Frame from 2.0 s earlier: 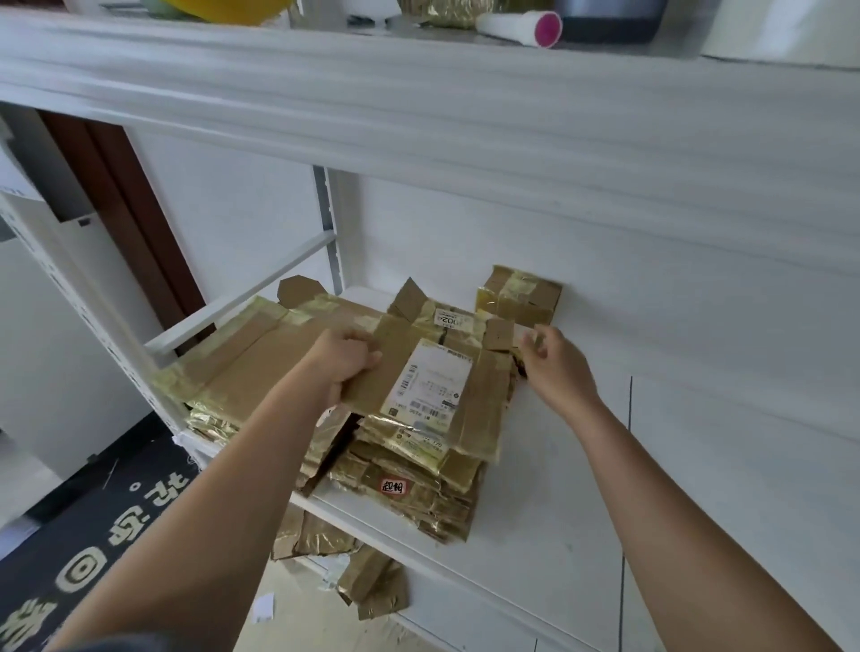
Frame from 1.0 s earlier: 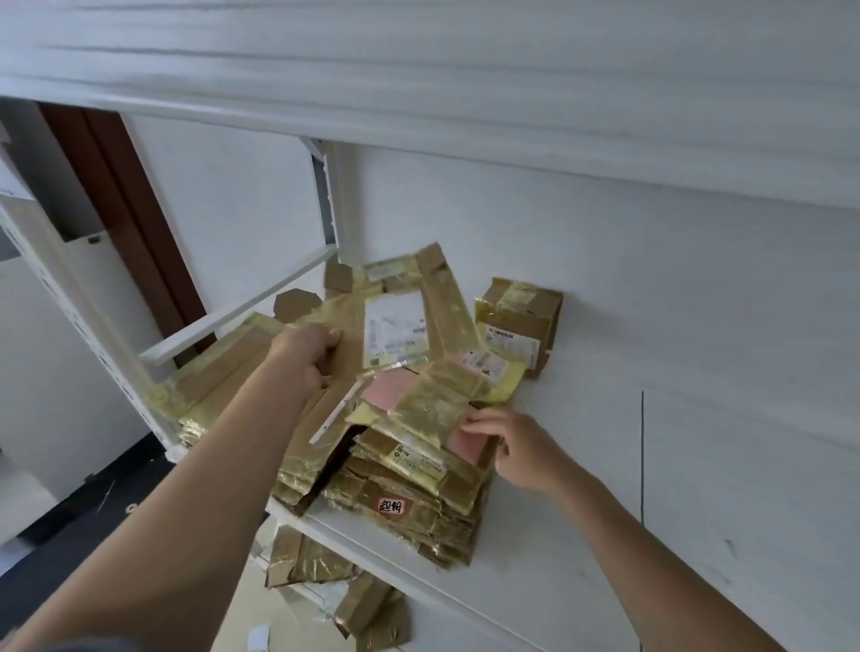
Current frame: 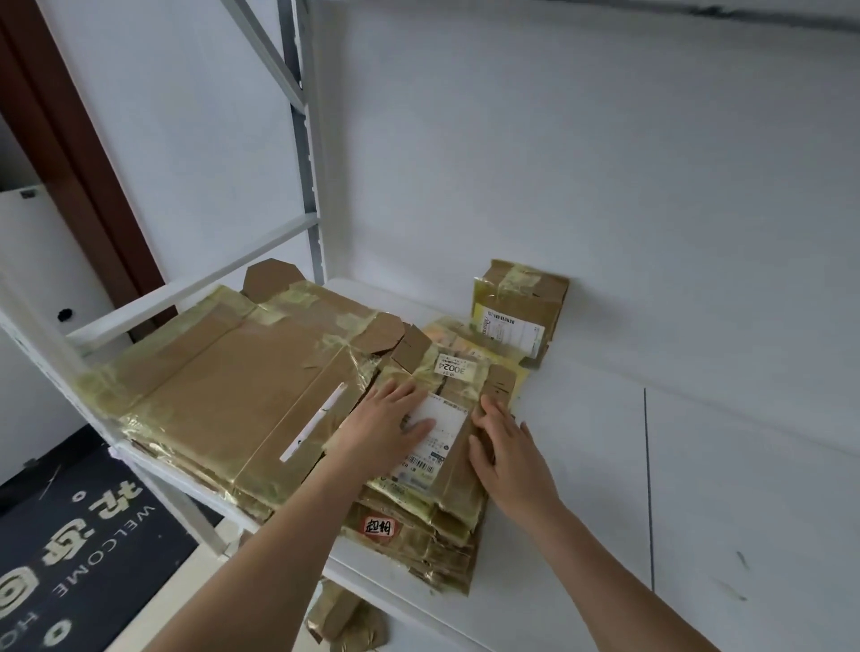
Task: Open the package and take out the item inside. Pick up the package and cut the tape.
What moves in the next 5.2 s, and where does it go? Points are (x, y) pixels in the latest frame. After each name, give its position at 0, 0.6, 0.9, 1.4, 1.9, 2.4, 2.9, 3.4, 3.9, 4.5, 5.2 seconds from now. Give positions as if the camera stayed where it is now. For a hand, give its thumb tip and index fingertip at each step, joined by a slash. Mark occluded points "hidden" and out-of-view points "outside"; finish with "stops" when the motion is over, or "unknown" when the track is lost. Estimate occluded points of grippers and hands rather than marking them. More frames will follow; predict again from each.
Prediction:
flattened cardboard box with white shipping label: (437, 419) (453, 399) (477, 379) (441, 361) stops
left hand: (431, 417)/(424, 381) (448, 388)/(425, 398) (486, 371)/(462, 352) (828, 516)/(774, 455) outside outside outside outside outside outside/(857, 634) outside
right hand: (472, 435)/(470, 422) (491, 419)/(489, 393) (534, 391)/(542, 389) outside outside outside outside outside outside outside outside

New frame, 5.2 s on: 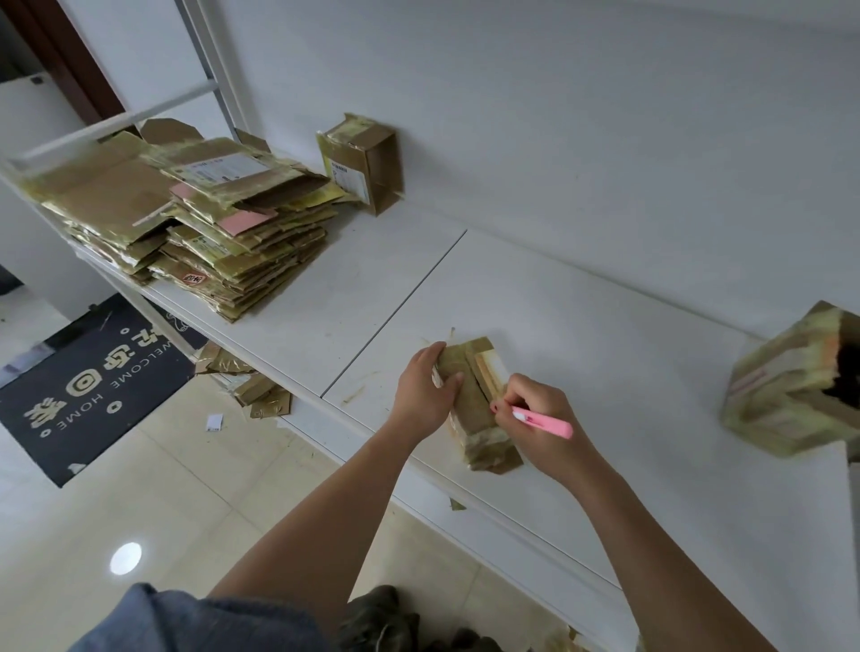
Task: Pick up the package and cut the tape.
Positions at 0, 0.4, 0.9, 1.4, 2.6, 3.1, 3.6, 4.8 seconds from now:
small taped cardboard box printed 'moody': (477, 403) (492, 404) (510, 396) (509, 395) (522, 412) (478, 408) (483, 398) (482, 402)
pink utility knife: (535, 419) (621, 473) (623, 438) (593, 425) (617, 411) (552, 458) (586, 418) (585, 447)
left hand: (456, 372)/(440, 341) (455, 372)/(436, 353) (502, 398)/(488, 344) (499, 401)/(488, 344) (501, 399)/(505, 358) (500, 389)/(455, 345) (476, 419)/(487, 355) (472, 418)/(488, 363)
right hand: (497, 403)/(515, 417) (563, 431)/(578, 454) (605, 408)/(587, 406) (572, 395)/(563, 400) (592, 382)/(588, 389) (535, 422)/(533, 425) (557, 388)/(552, 399) (546, 421)/(550, 434)

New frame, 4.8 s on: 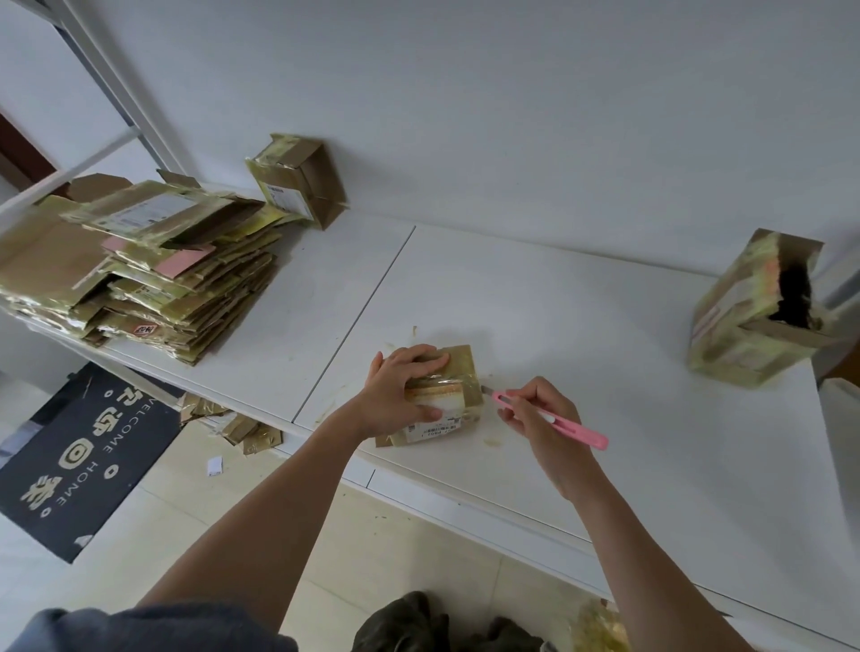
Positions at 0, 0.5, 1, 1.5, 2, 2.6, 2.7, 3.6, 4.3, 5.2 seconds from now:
small taped cardboard box printed 'moody': (433, 395) (439, 400) (436, 404) (410, 410) (414, 410) (393, 405) (398, 401) stops
pink utility knife: (548, 418) (570, 432) (552, 425) (552, 425) (552, 425) (552, 425) (552, 425) (512, 392) (492, 399) (498, 428)
left hand: (439, 412)/(446, 354) (453, 379)/(415, 344) (417, 375)/(389, 363) (387, 397)/(371, 376) (381, 393)/(371, 374) (368, 355)/(364, 335) (427, 379)/(370, 346) (424, 409)/(417, 342) (424, 419)/(417, 344) (424, 420)/(420, 347)
right hand: (510, 400)/(514, 413) (574, 417)/(565, 402) (457, 377)/(454, 345) (399, 392)/(426, 367) (421, 378)/(427, 367) (435, 391)/(417, 374) (471, 387)/(455, 369) (484, 372)/(481, 373) (463, 376)/(459, 388) (468, 407)/(471, 418)

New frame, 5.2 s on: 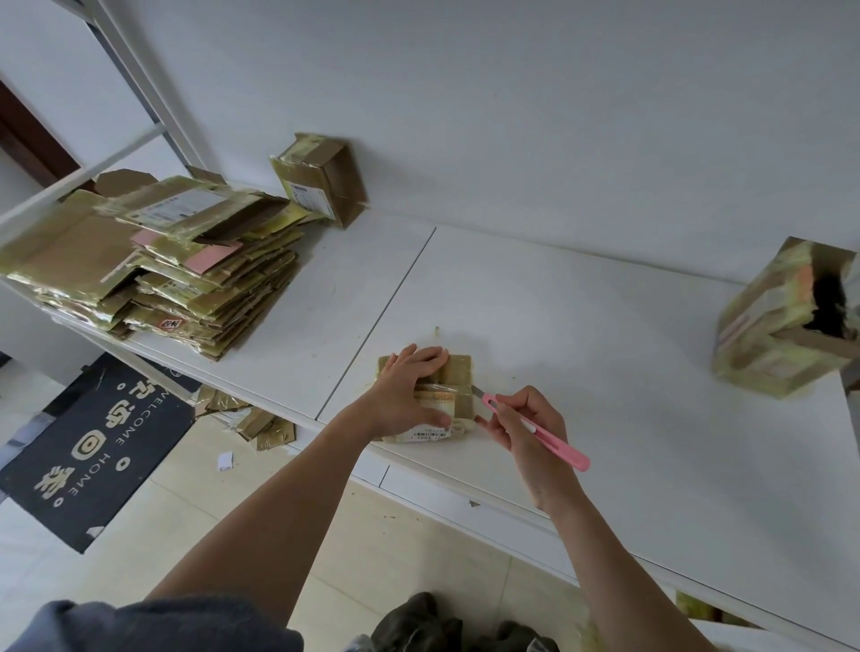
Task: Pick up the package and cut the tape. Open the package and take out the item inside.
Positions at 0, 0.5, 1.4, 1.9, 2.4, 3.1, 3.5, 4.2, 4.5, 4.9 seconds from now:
small taped cardboard box printed 'moody': (430, 398) (430, 397) (435, 403) (440, 405) (445, 406) (459, 399) (461, 401) (438, 401) (443, 398) (436, 377)
left hand: (451, 420)/(446, 348) (451, 424)/(447, 350) (428, 373)/(400, 357) (431, 397)/(420, 400) (420, 398)/(417, 403) (429, 381)/(429, 387) (409, 377)/(416, 335) (401, 362)/(393, 379) (413, 360)/(404, 380) (427, 353)/(368, 305)
right hand: (496, 408)/(499, 419) (500, 417)/(503, 429) (537, 404)/(528, 370) (427, 384)/(460, 381) (474, 371)/(496, 393) (499, 343)/(507, 365) (502, 366)/(514, 344) (479, 380)/(471, 364) (460, 385)/(488, 352) (495, 360)/(495, 389)

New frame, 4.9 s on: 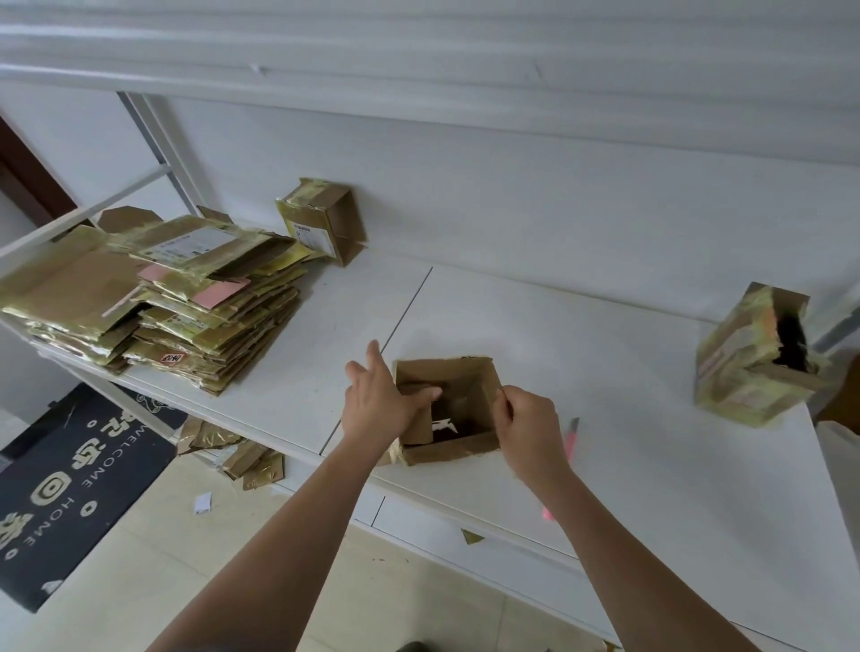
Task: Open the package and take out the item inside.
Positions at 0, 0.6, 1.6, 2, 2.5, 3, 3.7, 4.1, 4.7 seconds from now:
small taped cardboard box printed 'moody': (445, 410) (433, 427) (430, 450) (430, 457) (426, 455) (436, 445) (309, 251) (202, 256) (223, 284)
left hand: (436, 387)/(378, 341) (364, 428)/(382, 420) (405, 448)/(402, 422) (415, 461)/(412, 440) (418, 459)/(405, 415) (392, 448)/(381, 402) (233, 307)/(230, 260) (157, 264)/(165, 254) (201, 298)/(212, 278)
right hand: (500, 394)/(502, 422) (504, 446)/(469, 430) (452, 443)/(451, 411) (448, 452)/(469, 418) (451, 454)/(450, 413) (455, 453)/(466, 384) (305, 282)/(364, 228) (199, 258)/(238, 248) (215, 303)/(239, 278)

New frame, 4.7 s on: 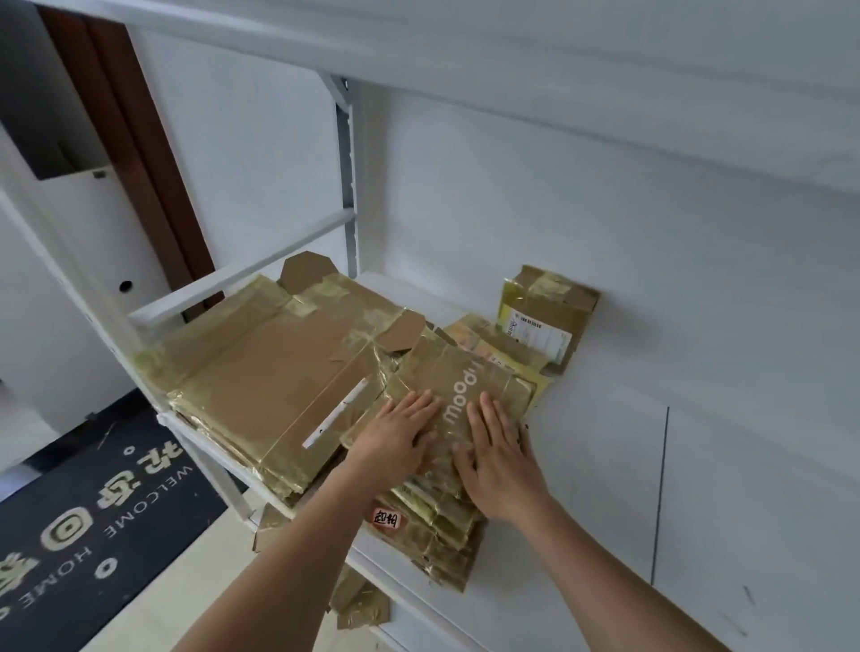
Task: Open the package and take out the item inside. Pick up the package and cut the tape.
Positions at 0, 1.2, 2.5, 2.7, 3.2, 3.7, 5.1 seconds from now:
small taped cardboard box printed 'moody': (454, 403) (451, 374) stops
left hand: (435, 424)/(440, 391) outside outside outside outside outside outside
right hand: (457, 438)/(475, 398) outside outside outside outside outside outside

